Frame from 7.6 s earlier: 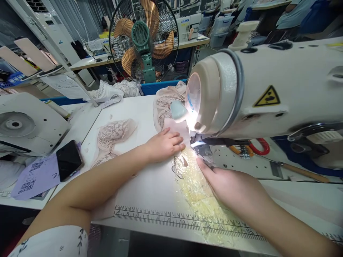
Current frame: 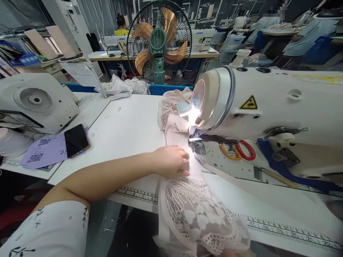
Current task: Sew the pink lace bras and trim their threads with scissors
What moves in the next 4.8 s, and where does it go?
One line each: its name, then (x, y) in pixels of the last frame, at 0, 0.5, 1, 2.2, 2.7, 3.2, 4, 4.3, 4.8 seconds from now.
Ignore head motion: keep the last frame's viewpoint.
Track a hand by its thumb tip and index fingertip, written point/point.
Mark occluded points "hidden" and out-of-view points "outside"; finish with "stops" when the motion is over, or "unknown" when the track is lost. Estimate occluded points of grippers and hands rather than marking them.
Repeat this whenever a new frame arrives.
pink lace bra: (190, 203) (183, 194) (177, 184) (166, 170) (156, 162) (159, 161) (155, 154) (155, 150) (156, 144)
left hand: (188, 175)/(184, 169) (193, 168)/(185, 166) (196, 167)/(187, 161) (187, 157)/(184, 145) (161, 153)/(173, 153) (186, 186)/(192, 175) (181, 158)/(190, 159) (181, 149)/(188, 152) (180, 141)/(187, 142)

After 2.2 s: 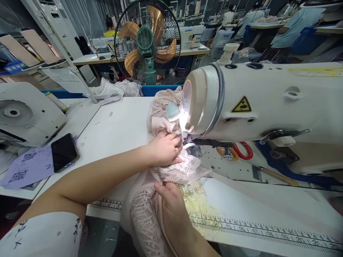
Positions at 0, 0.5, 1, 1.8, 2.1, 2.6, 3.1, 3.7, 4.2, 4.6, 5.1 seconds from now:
pink lace bra: (161, 178) (150, 170) (153, 168) (150, 161) (149, 156) (150, 150) (142, 152) (166, 170) (169, 167) (169, 170) (170, 172)
left hand: (183, 162)/(179, 149) (155, 160)/(168, 158) (182, 195)/(189, 182) (176, 164)/(186, 163) (175, 153)/(184, 156) (175, 145)/(182, 145) (143, 164)/(156, 165) (176, 149)/(168, 154) (174, 151)/(173, 148) (180, 162)/(177, 160) (184, 164)/(181, 159)
right hand: (156, 180)/(152, 187) (177, 216)/(168, 209) (207, 194)/(195, 185) (204, 182)/(191, 164) (202, 179)/(188, 157) (205, 182)/(188, 157) (197, 199)/(189, 198) (180, 186)/(176, 197) (193, 180)/(184, 169) (195, 180)/(183, 167) (194, 174)/(184, 171)

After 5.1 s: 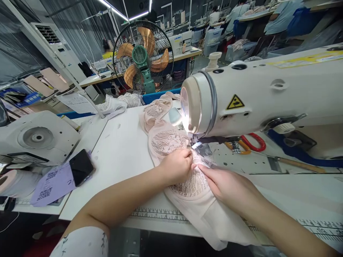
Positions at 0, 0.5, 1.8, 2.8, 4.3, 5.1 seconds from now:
pink lace bra: (183, 175) (184, 174) (183, 161) (183, 157) (181, 149) (177, 138)
left hand: (195, 165)/(191, 160) (197, 165)/(192, 159) (174, 175)/(172, 152) (174, 170)/(168, 160) (215, 214)/(211, 186) (194, 190)/(204, 189)
right hand: (207, 174)/(197, 172) (208, 171)/(198, 169) (219, 183)/(203, 172) (202, 167)/(206, 175) (242, 215)/(228, 212) (230, 200)/(213, 194)

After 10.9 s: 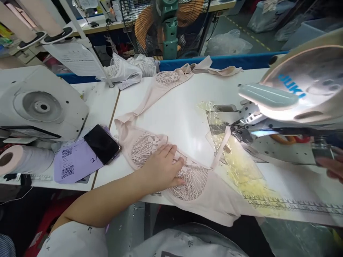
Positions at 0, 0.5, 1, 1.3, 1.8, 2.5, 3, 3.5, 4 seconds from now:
pink lace bra: (174, 171) (169, 172) (168, 172) (168, 171) (168, 171) (168, 172) (169, 170) (169, 169) (165, 168)
small metal thread snips: hidden (180, 148) (175, 148) (175, 148) (183, 153) (174, 147) (190, 153) (190, 156) (197, 159)

